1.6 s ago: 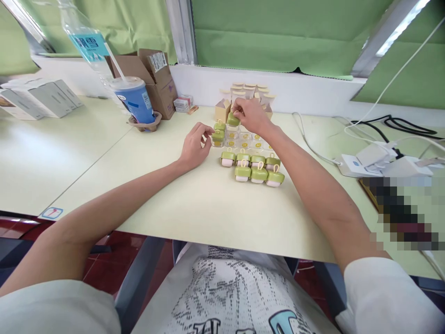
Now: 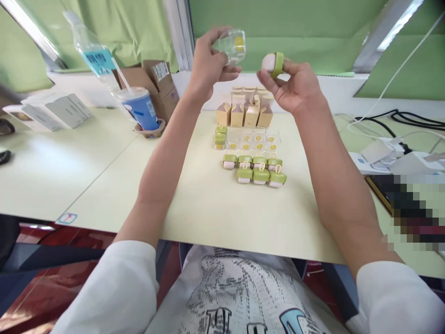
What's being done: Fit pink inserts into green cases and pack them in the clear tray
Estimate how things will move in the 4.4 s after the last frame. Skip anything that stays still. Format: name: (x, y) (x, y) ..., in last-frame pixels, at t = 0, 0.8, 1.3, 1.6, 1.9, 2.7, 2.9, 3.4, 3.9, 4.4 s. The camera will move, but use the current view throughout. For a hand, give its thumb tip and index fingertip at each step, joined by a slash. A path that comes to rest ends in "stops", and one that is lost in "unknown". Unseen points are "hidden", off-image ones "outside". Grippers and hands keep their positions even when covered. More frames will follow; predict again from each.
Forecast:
green cap with pink insert and loop: (273, 64) (243, 66) (248, 60) (246, 69) (240, 76) (233, 126) (232, 129) stops
clear case with yellow sticker: (231, 45) (240, 92) (240, 81) (238, 83) (236, 87) (233, 135) (232, 137) stops
left hand: (229, 56)/(231, 38) (236, 90)/(242, 89) (250, 101)/(246, 90) (243, 101)/(248, 79) (243, 97)/(242, 88) (226, 137)/(219, 122) (223, 139)/(223, 126) (220, 137)/(224, 127) (220, 135)/(224, 125) (223, 133)/(226, 124)
right hand: (274, 66)/(278, 56) (236, 77)/(240, 56) (236, 78)/(242, 54) (235, 91)/(238, 65) (227, 90)/(235, 74) (233, 132)/(235, 126) (229, 135)/(234, 128) (228, 146)/(225, 130) (228, 139)/(225, 126) (242, 144)/(245, 136)

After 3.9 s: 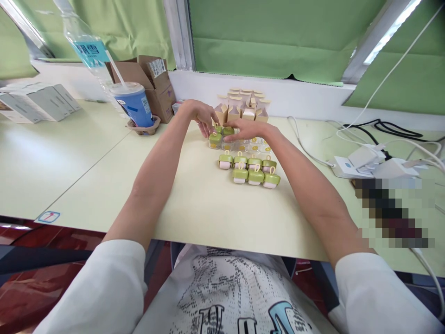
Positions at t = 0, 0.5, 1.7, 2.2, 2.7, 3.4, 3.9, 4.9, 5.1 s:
left hand: (217, 134)/(221, 124) (219, 133)/(223, 123) (221, 142)/(231, 125) (221, 142)/(230, 127) (220, 140)/(230, 127) (227, 132)/(231, 119) (235, 124)/(237, 112) (232, 136)/(233, 124) (237, 137)/(238, 123)
right hand: (224, 139)/(222, 126) (238, 144)/(241, 136) (256, 141)/(252, 139) (250, 142)/(248, 139) (246, 144)/(247, 139) (268, 144)/(268, 140) (263, 143)/(264, 137) (261, 142)/(253, 140) unknown

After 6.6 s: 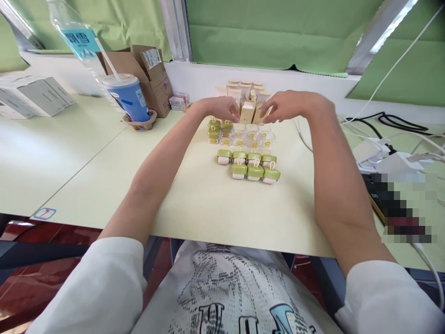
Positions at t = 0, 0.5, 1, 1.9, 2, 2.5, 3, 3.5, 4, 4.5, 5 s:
green cap with pink insert and loop: (224, 157) (223, 155) (225, 134) (242, 102) (240, 107) (229, 129) (228, 131) (226, 132) stops
left hand: (236, 125)/(237, 124) (233, 119)/(237, 117) (230, 107)/(227, 102) (205, 82)/(206, 80) (204, 82)/(205, 82) (204, 84)/(205, 84) (206, 87)/(207, 86) (205, 87)/(207, 87) (210, 102)/(210, 98) (213, 133)/(222, 119) (213, 132)/(221, 121)
right hand: (259, 126)/(257, 122) (223, 161)/(215, 152) (224, 133)/(221, 130) (228, 94)/(230, 93) (227, 103)/(229, 97) (224, 135)/(221, 128) (224, 138)/(221, 132) (221, 139)/(219, 134) (228, 132)/(227, 132) (226, 140)/(228, 132) (225, 139)/(227, 133)

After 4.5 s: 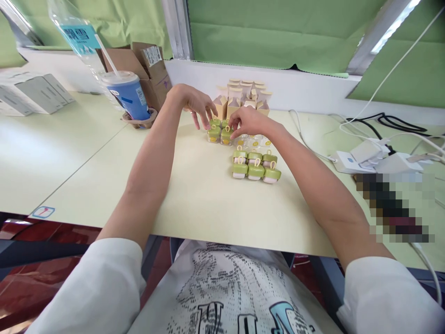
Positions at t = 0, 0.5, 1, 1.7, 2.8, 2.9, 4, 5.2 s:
left hand: (213, 132)/(223, 118) (213, 131)/(221, 120) (212, 134)/(222, 119) (212, 132)/(219, 116) (214, 114)/(212, 99) (213, 113)/(211, 100) (215, 118)/(213, 102) (217, 115)/(212, 101)
right hand: (226, 140)/(228, 132) (225, 138)/(227, 132) (236, 143)/(231, 115) (244, 140)/(240, 119) (256, 142)/(250, 129) (256, 142)/(250, 131) (260, 139)/(264, 137) (263, 136)/(264, 133)

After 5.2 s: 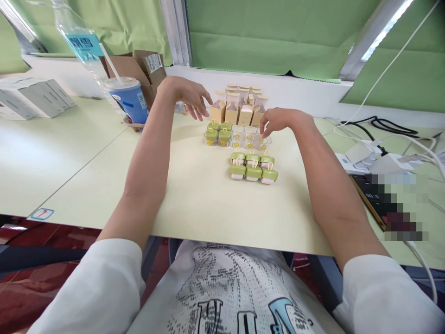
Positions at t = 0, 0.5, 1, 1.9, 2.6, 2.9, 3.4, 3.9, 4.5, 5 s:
green cap with pink insert and loop: (238, 172) (238, 172) (235, 173) (239, 90) (243, 79) (250, 69) (250, 74) (242, 111) (240, 123) (238, 129)
right hand: (261, 138)/(261, 135) (250, 131)/(250, 130) (240, 171)/(230, 171) (239, 86)/(246, 87) (231, 93)/(243, 76) (232, 87)/(248, 72) (241, 86)/(244, 69) (238, 119)/(236, 106) (235, 131)/(234, 122) (234, 131)/(236, 125)

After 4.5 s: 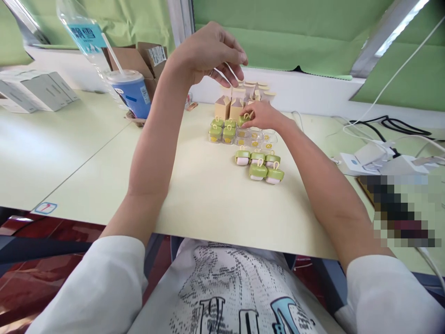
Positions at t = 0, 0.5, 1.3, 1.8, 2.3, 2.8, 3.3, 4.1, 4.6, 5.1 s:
green cap with pink insert and loop: (243, 158) (243, 158) (243, 158) (243, 158) (243, 158) (235, 142) (248, 66) (259, 133) (259, 113) (247, 121)
left hand: (244, 63)/(244, 70) (246, 67)/(246, 73) (221, 136)/(224, 120) (220, 137)/(224, 120) (222, 120)/(217, 106) (221, 91)/(217, 93) (252, 11)/(242, 46) (247, 120)/(244, 117) (243, 116)/(241, 113) (239, 109)/(236, 110)
right hand: (240, 129)/(239, 119) (238, 129)/(240, 122) (239, 130)/(240, 122) (237, 132)/(239, 121) (238, 147)/(236, 139) (231, 156)/(231, 141) (237, 75)/(248, 57) (245, 135)/(247, 123) (249, 122)/(250, 113) (240, 131)/(238, 118)

